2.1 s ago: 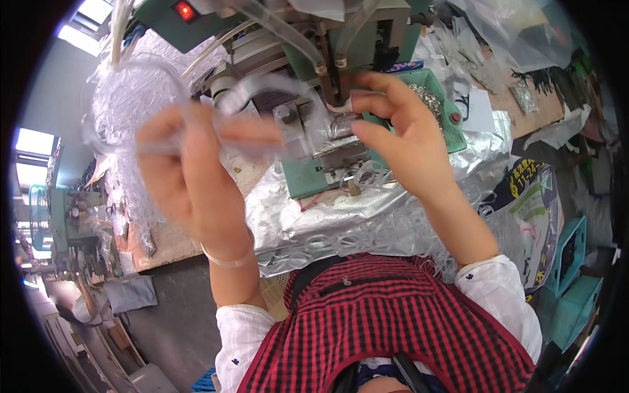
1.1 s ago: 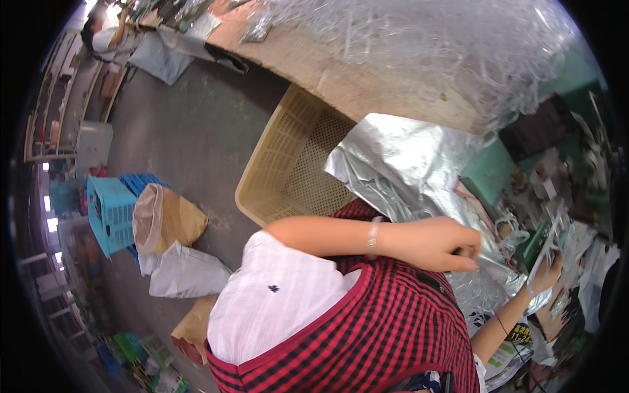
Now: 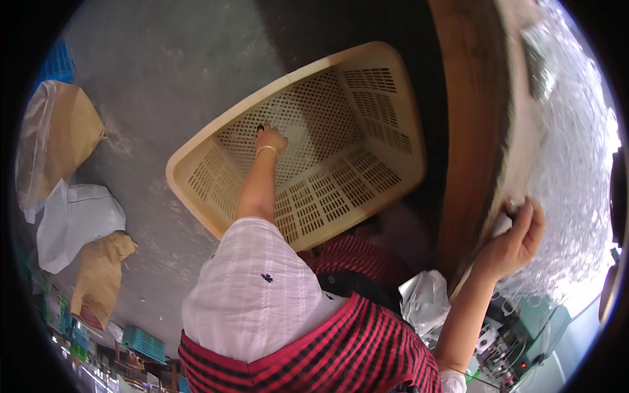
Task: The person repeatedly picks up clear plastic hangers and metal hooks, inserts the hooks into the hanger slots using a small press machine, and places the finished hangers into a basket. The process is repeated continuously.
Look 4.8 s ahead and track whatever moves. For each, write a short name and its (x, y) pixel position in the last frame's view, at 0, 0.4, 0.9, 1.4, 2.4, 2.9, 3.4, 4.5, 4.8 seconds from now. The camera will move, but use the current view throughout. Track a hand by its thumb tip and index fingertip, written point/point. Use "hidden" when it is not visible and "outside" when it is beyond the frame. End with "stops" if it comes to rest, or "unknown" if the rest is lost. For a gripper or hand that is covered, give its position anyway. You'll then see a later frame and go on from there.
clear plastic frame: hidden hidden hidden hidden (496, 375) (477, 381) (466, 357) (459, 360) (459, 360)
left hand: (281, 140)/(274, 129) (298, 113)/(288, 107) (297, 112)/(290, 103) (300, 131)/(301, 123) (509, 381)/(511, 373) (478, 384)/(478, 375) (454, 358)/(459, 367) (517, 253)/(525, 250) (510, 281)/(512, 275)
right hand: (525, 210)/(525, 199) (528, 242)/(542, 227) (528, 231)/(535, 216) (509, 229)/(504, 217) (478, 348)/(486, 345) (459, 353)/(471, 351) (454, 336)/(455, 336) (459, 327)/(460, 328) (452, 345)/(453, 344)

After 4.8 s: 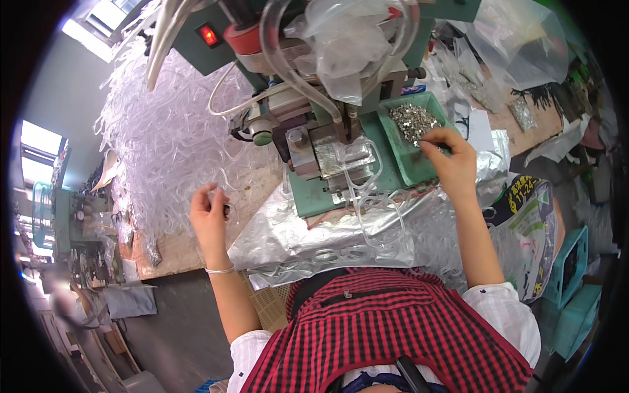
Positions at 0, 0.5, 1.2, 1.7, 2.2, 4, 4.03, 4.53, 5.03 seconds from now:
clear plastic frame: (218, 189) (208, 170) (357, 219) (365, 180) (381, 181) hidden hidden hidden hidden
left hand: (222, 190)/(220, 188) (205, 171)/(200, 163) (347, 229)/(351, 222) (355, 206)/(365, 201) (204, 192)/(202, 183) (354, 201)/(362, 202) (353, 202)/(362, 201) (291, 224)/(293, 218) (221, 194)/(227, 187)
right hand: (423, 144)/(424, 139) (349, 137)/(356, 107) (419, 134)/(421, 129) (394, 111)/(396, 108) (423, 119)/(420, 112) (404, 133)/(405, 124) (404, 129)/(404, 120) (403, 124)/(403, 117) (429, 151)/(429, 142)

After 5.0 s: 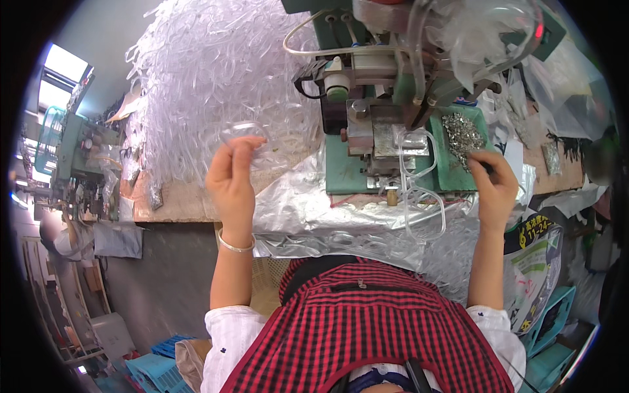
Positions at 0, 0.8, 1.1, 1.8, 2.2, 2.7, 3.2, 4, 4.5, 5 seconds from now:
clear plastic frame: (248, 140) (311, 69) (416, 186) (414, 183) (414, 183) (414, 183) hidden hidden hidden hidden
clear plastic frame: hidden hidden hidden hidden hidden (248, 120) (288, 104) (306, 61) (416, 180) (384, 181)
left hand: (255, 147)/(262, 142) (295, 83)/(289, 68) (388, 191)/(395, 190) (288, 198)/(285, 188) (272, 168)/(281, 157) (251, 127)/(245, 118) (275, 113)/(263, 90) (302, 72)/(308, 61) (414, 167)/(424, 180) (394, 176)/(398, 171)
right hand: (471, 163)/(473, 155) (413, 132)/(426, 98) (449, 145)/(456, 132) (469, 145)/(472, 141) (464, 136)/(466, 129) (439, 137)/(438, 126) (410, 124)/(412, 117) (414, 135)/(425, 100) (468, 144)/(472, 139) (487, 146)/(488, 145)

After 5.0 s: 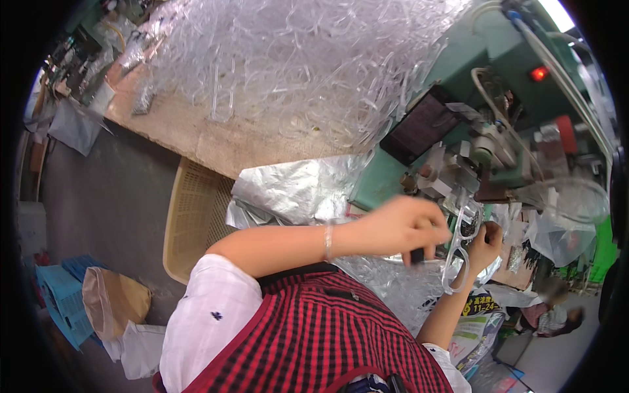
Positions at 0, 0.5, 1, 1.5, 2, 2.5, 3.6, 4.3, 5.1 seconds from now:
clear plastic frame: hidden hidden hidden hidden hidden (415, 115) (457, 241) stops
left hand: (440, 227)/(439, 223) (428, 145)/(415, 93) (422, 150)/(418, 100) (418, 149)/(415, 98) (316, 111)/(315, 105) (415, 95)/(411, 91) (435, 247)/(447, 249) (340, 124)/(332, 121) (363, 113)/(364, 105)
right hand: (484, 229)/(485, 229) (484, 232)/(489, 223) (480, 234)/(483, 230) (473, 239)/(476, 235) (475, 237)/(478, 234) (465, 191)/(481, 178) (468, 230)/(474, 228) (475, 232)/(478, 227) (472, 197)/(493, 178)

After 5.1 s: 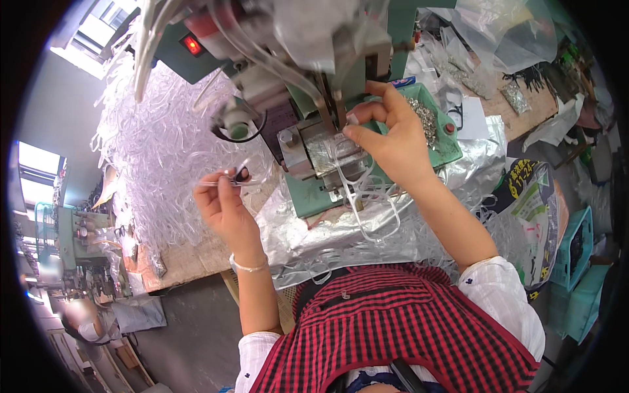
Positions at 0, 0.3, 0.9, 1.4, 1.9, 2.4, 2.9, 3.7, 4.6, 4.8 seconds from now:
clear plastic frame: (234, 179) (216, 123) (368, 187) (364, 186) (364, 186) (364, 186) hidden hidden hidden hidden
clear plastic frame: hidden hidden hidden hidden hidden (229, 174) (224, 123) (367, 184) (362, 187) (362, 187)
left hand: (219, 182)/(215, 178) (206, 143)/(197, 134) (351, 197)/(358, 198) (269, 241)/(260, 232) (220, 159)/(213, 169) (220, 170)/(219, 173) (211, 144)/(208, 133) (362, 208)/(364, 200) (208, 187)/(208, 180) (196, 172)/(197, 170)
right hand: (349, 132)/(357, 91) (342, 135)/(354, 88) (413, 131)/(416, 123) (423, 127)/(424, 122) (417, 134)/(415, 124) (359, 128)/(357, 113) (341, 138)/(345, 94) (421, 119)/(422, 116) (436, 147)/(434, 138) (379, 130)/(376, 116)

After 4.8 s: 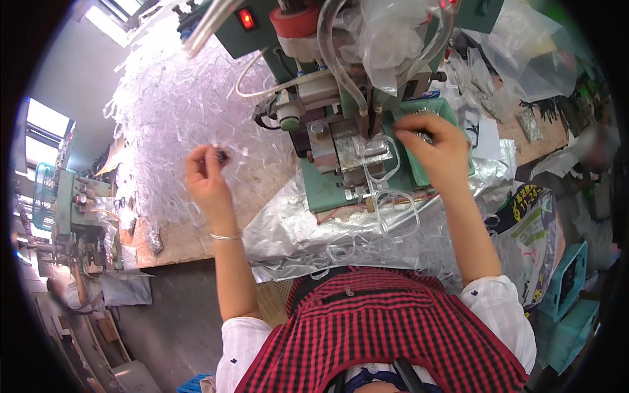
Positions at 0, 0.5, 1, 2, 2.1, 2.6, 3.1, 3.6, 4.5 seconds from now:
clear plastic frame: (224, 152) (270, 133) (348, 195) (385, 188) (385, 188) (385, 188) (385, 188) (385, 188) hidden
clear plastic frame: hidden hidden hidden hidden hidden (220, 145) (244, 165) (262, 99) (395, 184)
left hand: (216, 150)/(217, 149) (254, 137)/(249, 127) (339, 191)/(337, 186) (240, 187)/(240, 176) (219, 165)/(223, 154) (220, 155)/(222, 149) (237, 161)/(234, 160) (254, 110)/(247, 106) (378, 202)/(377, 200)
right hand: (406, 137)/(404, 124) (377, 134)/(386, 102) (411, 150)/(417, 130) (442, 135)/(443, 130) (435, 127)/(435, 122) (451, 161)/(452, 153) (380, 131)/(389, 101) (372, 133)/(381, 103) (425, 140)/(426, 137)

